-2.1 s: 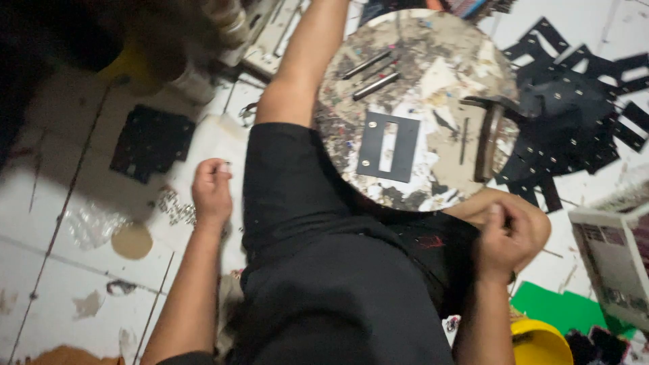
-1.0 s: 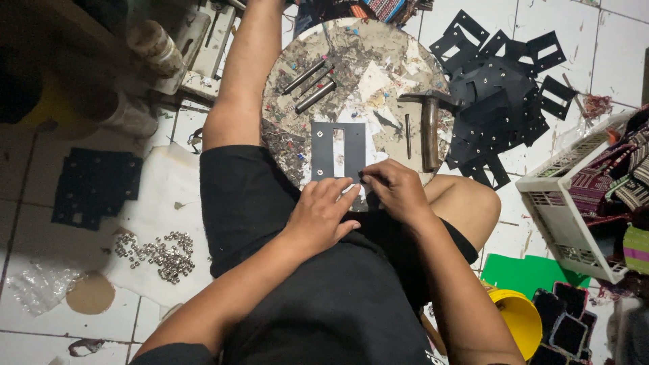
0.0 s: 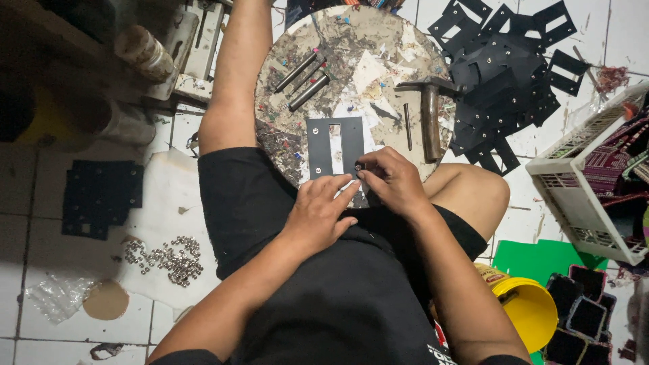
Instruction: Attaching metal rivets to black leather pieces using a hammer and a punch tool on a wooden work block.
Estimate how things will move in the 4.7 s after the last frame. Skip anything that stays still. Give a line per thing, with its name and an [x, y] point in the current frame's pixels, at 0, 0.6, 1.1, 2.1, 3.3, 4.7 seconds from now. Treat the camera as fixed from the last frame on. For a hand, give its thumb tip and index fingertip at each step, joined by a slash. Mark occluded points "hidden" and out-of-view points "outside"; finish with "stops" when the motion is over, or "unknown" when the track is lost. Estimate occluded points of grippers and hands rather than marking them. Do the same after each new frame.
wooden-handled hammer: [430, 114] [430, 114] [430, 114] [430, 114] [430, 114] [451, 97]
thick metal punch: [309, 93] [309, 93] [309, 93] [327, 140] [355, 157] [361, 166]
left hand: [351, 222]/[358, 185] [352, 221]/[359, 184] [326, 141]/[330, 129] [328, 147]/[336, 138] [356, 164]/[357, 153] [359, 173]/[357, 166]
right hand: [362, 173]/[360, 160] [361, 172]/[359, 164] [361, 176]/[361, 161] [361, 174]/[362, 162] [364, 176]/[367, 160] [450, 114]/[456, 114]

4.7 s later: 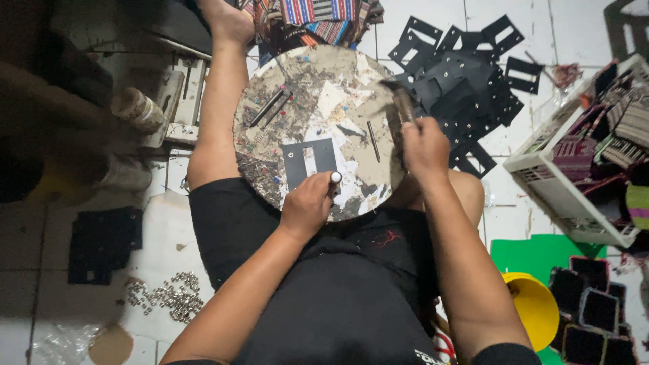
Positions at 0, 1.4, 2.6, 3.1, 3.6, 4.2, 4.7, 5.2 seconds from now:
wooden-handled hammer: [406, 109] [368, 179] [364, 192] [393, 114] [391, 124] stops
thick metal punch: [334, 180] [335, 185] [333, 188] [328, 176] [326, 173] [225, 183] [83, 294] [135, 303]
left hand: [333, 187]/[331, 181] [332, 187]/[333, 180] [335, 189]/[332, 184] [334, 187]/[329, 182] [334, 181]/[331, 174] [237, 187]/[239, 180] [90, 282]/[107, 286] [150, 301]/[152, 300]
right hand: [407, 124]/[415, 124] [367, 204]/[386, 208] [362, 217]/[383, 207] [392, 132]/[410, 132] [337, 189]/[336, 179] [341, 195]/[337, 184] [345, 196]/[343, 178] [343, 192]/[341, 177]

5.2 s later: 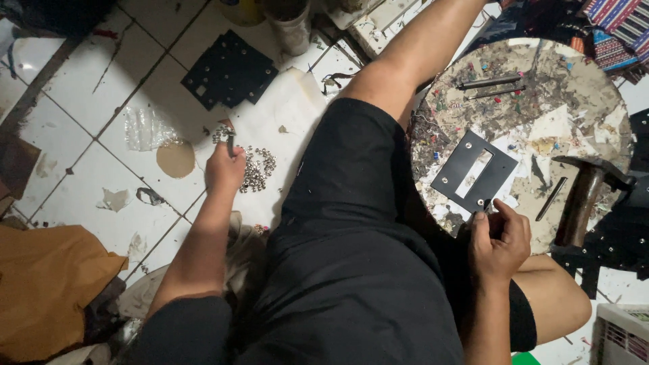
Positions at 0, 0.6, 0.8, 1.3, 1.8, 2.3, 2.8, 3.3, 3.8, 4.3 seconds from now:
black slotted leather piece: [474, 173] [474, 173] [474, 173] [474, 173] [484, 178] [481, 179] [484, 182] [482, 180] stops
thick metal punch: [230, 145] [239, 131] [265, 127] [443, 192] [490, 164] [498, 161] stops
small silver rivet: hidden hidden hidden [466, 218] [515, 174] [504, 166] [510, 164] [508, 164] [502, 164] hidden
left hand: [239, 153]/[240, 153] [246, 138]/[240, 140] [287, 133]/[274, 134] [457, 221]/[442, 211] [492, 177]/[490, 167] [492, 176]/[490, 163] [491, 175]/[494, 161] [497, 173]/[495, 160] [493, 169]/[491, 158] [492, 175]/[496, 160]
right hand: [484, 214]/[498, 202] [481, 211]/[495, 201] [490, 214]/[502, 204] [473, 230]/[477, 218] [518, 177]/[521, 173] [508, 171]/[511, 164] [508, 172]/[517, 162] [501, 172]/[514, 162] [501, 169]/[506, 162] [498, 167]/[506, 161]

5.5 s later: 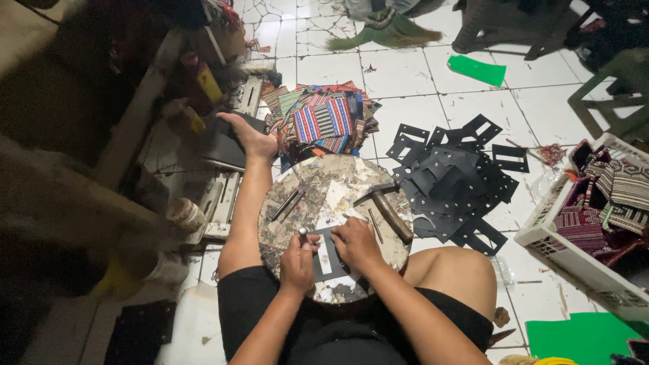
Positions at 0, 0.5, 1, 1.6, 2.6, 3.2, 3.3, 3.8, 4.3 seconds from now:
wooden-handled hammer: [386, 208] [386, 208] [386, 208] [386, 208] [381, 203] [384, 200] [371, 212] [392, 208] [367, 200]
thick metal punch: [303, 237] [293, 228] [317, 221] [319, 222] [328, 226] stops
left hand: [307, 244]/[315, 239] [299, 230]/[297, 222] [323, 225]/[322, 219] [325, 225]/[323, 218] [330, 231]/[329, 227] [330, 234]/[329, 231] stops
right hand: [333, 238]/[334, 233] [333, 243]/[336, 228] [342, 247]/[345, 230] [343, 245]/[345, 228] [363, 228]/[366, 219] [378, 219]/[385, 213] [366, 232]/[372, 226] [362, 228]/[368, 225] [362, 223]/[370, 233]

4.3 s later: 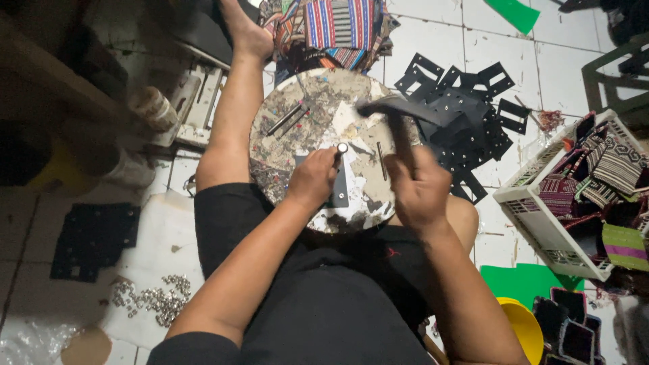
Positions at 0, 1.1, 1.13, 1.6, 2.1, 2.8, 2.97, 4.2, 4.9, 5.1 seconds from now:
black slotted leather piece: [335, 184] [334, 181] [334, 181] [322, 176] [347, 187] [358, 204] [361, 205] [356, 212] [363, 239] [362, 241]
wooden-handled hammer: [401, 132] [392, 121] [395, 119] [388, 128] [391, 135] stops
thick metal punch: [341, 153] [332, 149] [329, 148] [307, 146] [337, 174] [302, 154] [311, 168] [303, 169] stops
left hand: [333, 165]/[333, 162] [335, 160]/[330, 156] [334, 159]/[330, 155] [312, 150]/[315, 141] [347, 180]/[343, 166] [307, 166]/[295, 169] [311, 178]/[299, 173] [347, 214]/[349, 203] [356, 260]/[364, 244] [354, 262]/[359, 241]
right hand: [392, 157]/[398, 169] [389, 137]/[397, 146] [391, 135]/[400, 143] [387, 148]/[387, 143] [354, 179]/[357, 172] [383, 185]/[380, 178] [384, 187]/[382, 181] [360, 230]/[363, 207] [370, 248]/[366, 234] [371, 246]/[372, 234]

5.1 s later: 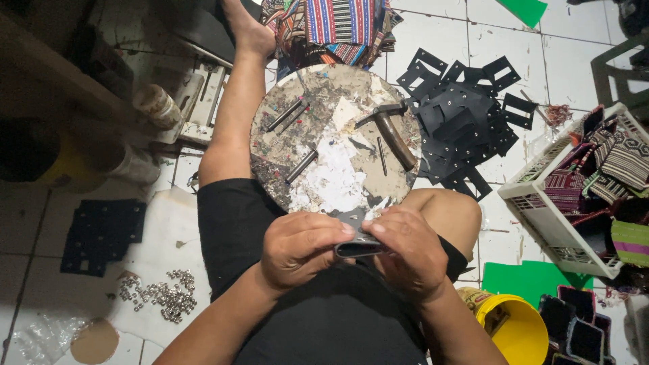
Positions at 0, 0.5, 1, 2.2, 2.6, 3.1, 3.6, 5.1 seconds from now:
black slotted leather piece: [356, 235] [354, 242] [352, 243] [325, 210] [330, 216] [335, 221] [345, 219] [345, 224]
left hand: [347, 256]/[353, 235] [337, 256]/[348, 240] [341, 249]/[349, 239] [300, 201]/[294, 190] [303, 205]/[298, 192] [307, 206]/[308, 195] [316, 205]/[319, 198] [319, 218]/[320, 212]
right hand: [366, 241]/[366, 228] [363, 256]/[371, 248] [356, 247]/[349, 233] [340, 234]/[346, 217] [346, 234]/[350, 223] [354, 234]/[357, 225] [367, 228]/[368, 216] [371, 225]/[368, 219]

